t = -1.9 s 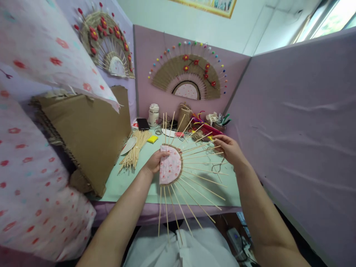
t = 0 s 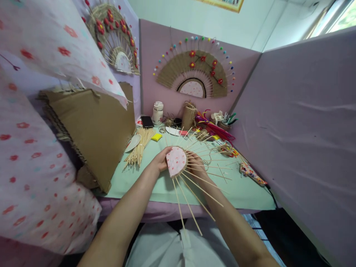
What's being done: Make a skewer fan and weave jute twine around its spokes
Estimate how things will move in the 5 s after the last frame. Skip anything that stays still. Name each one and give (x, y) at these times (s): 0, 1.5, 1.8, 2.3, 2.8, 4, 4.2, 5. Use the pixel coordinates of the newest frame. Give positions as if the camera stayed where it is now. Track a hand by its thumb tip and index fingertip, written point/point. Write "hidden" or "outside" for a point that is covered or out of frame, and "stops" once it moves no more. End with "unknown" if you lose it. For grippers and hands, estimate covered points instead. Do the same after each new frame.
skewer fan with pink floral half-circle base: (177, 161) (176, 161) (177, 161) (176, 160) (177, 160) (173, 156) stops
jute twine strand: (204, 161) (196, 163) (197, 164) (207, 172) (228, 159) (201, 167) (194, 169) (196, 166)
right hand: (184, 153)/(185, 152) (191, 159)/(192, 161) (194, 159)/(194, 160) (207, 164)/(207, 163) (232, 144)/(229, 141) (196, 168)/(198, 172) (187, 172)/(189, 178) (190, 167)/(193, 173)

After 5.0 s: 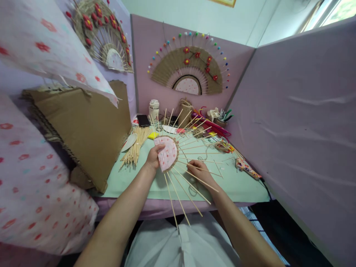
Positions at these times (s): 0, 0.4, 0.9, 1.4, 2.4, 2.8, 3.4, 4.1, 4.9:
skewer fan with pink floral half-circle base: (168, 153) (169, 151) (169, 152) (170, 154) (171, 154) (170, 153) (169, 153) (164, 149) (175, 142)
jute twine strand: (192, 163) (191, 164) (196, 168) (224, 153) (224, 152) (222, 152) (221, 151) (187, 167) (200, 149)
left hand: (166, 146)/(172, 140) (165, 142)/(171, 138) (165, 144)/(170, 140) (168, 146)/(173, 142) (169, 146)/(174, 142) (168, 145)/(173, 142) (168, 145)/(173, 141) (160, 141)/(166, 137) (171, 135)/(174, 132)
right hand: (186, 164)/(189, 170) (187, 165)/(189, 170) (194, 168)/(195, 169) (226, 146)/(226, 143) (226, 143)/(225, 142) (223, 145)/(223, 144) (223, 145)/(223, 143) (182, 171)/(181, 176) (186, 144)/(185, 143)

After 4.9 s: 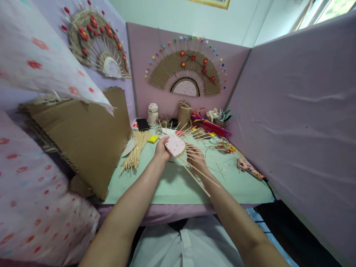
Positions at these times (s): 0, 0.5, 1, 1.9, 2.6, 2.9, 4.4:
jute twine strand: (200, 152) (195, 156) (194, 158) (202, 162) (230, 154) (223, 158) (196, 172)
left hand: (170, 139)/(173, 135) (177, 146)/(179, 142) (178, 149)/(182, 144) (177, 150)/(181, 143) (177, 149)/(179, 143) (175, 148)/(178, 142) (168, 145)/(173, 140)
right hand: (185, 148)/(185, 146) (191, 151)/(189, 150) (192, 155)/(191, 154) (203, 159)/(202, 159) (234, 150)/(232, 152) (225, 153)/(225, 156) (196, 176)/(195, 180)

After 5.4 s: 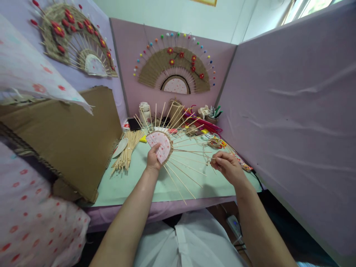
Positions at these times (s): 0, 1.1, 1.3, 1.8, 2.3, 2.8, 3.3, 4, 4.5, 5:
jute twine strand: (209, 159) (191, 160) (191, 160) (194, 158) (196, 156) (195, 156) (194, 157) (218, 154) (196, 166) (172, 175)
left hand: (160, 143)/(164, 138) (155, 141)/(162, 136) (156, 141)/(162, 137) (155, 140)/(163, 138) (174, 149)/(178, 145) (170, 147)/(174, 143) (169, 145)/(172, 143) (172, 146)/(174, 144) (164, 143)/(167, 141) (163, 142)/(168, 141)
right hand: (215, 158)/(215, 163) (173, 166)/(174, 155) (167, 164)/(171, 151) (169, 160)/(172, 151) (174, 159)/(176, 152) (174, 159)/(177, 153) (175, 160)/(177, 155) (224, 152)/(224, 154) (197, 166)/(198, 170) (174, 182)/(173, 185)

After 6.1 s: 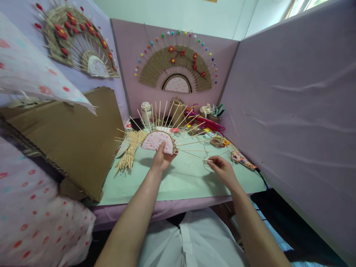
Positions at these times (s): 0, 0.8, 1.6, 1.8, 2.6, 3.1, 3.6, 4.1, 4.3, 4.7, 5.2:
skewer fan with pink floral half-circle base: (159, 142) (159, 141) (163, 142) (163, 142) (166, 142) (165, 142) (166, 142) (167, 143) (165, 143) (169, 145) (171, 146)
jute twine strand: (206, 160) (208, 159) (174, 180) (181, 171) (189, 159) (190, 159) (204, 161) (207, 161) (206, 162) (198, 156) (194, 149)
left hand: (166, 141)/(170, 140) (166, 141)/(170, 140) (172, 143)/(174, 142) (172, 143)/(175, 142) (176, 145)/(177, 142) (179, 148)/(176, 144) (178, 148)/(175, 145) (178, 147)/(176, 147) (177, 147)/(175, 146) (178, 149)/(179, 148) (180, 152)/(181, 151)
right hand: (208, 161)/(208, 161) (211, 160)/(211, 162) (173, 189)/(173, 190) (181, 172)/(183, 169) (182, 161)/(178, 159) (184, 163)/(181, 161) (207, 160)/(206, 162) (214, 161)/(212, 161) (212, 163)/(211, 163) (198, 154)/(198, 156) (194, 143)/(193, 145)

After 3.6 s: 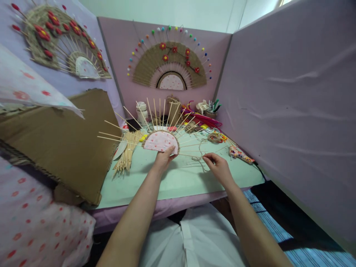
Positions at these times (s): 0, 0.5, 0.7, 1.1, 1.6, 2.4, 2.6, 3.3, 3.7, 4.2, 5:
skewer fan with pink floral half-circle base: (162, 142) (163, 142) (162, 143) (166, 144) (168, 145) (167, 145) (166, 145) (168, 145) (170, 146) stops
jute twine strand: (201, 158) (204, 158) (203, 159) (195, 153) (191, 147) (198, 152) (208, 154) (212, 155) (194, 145) (193, 145) (207, 148)
left hand: (175, 146)/(172, 144) (175, 146)/(172, 146) (173, 146)/(172, 145) (175, 148)/(176, 147) (177, 151)/(177, 149) (176, 151)/(176, 149) (175, 150)/(176, 149) (176, 151)/(176, 149) (176, 152)/(177, 150) (179, 156)/(183, 153) (179, 156)/(183, 154)
right hand: (204, 157)/(203, 159) (211, 157)/(210, 158) (209, 160)/(208, 159) (196, 152)/(195, 153) (191, 141)/(190, 143) (199, 146)/(201, 147) (212, 151)/(212, 151) (215, 150)/(215, 151) (194, 142)/(194, 143) (194, 140)/(193, 142) (209, 143)/(209, 143)

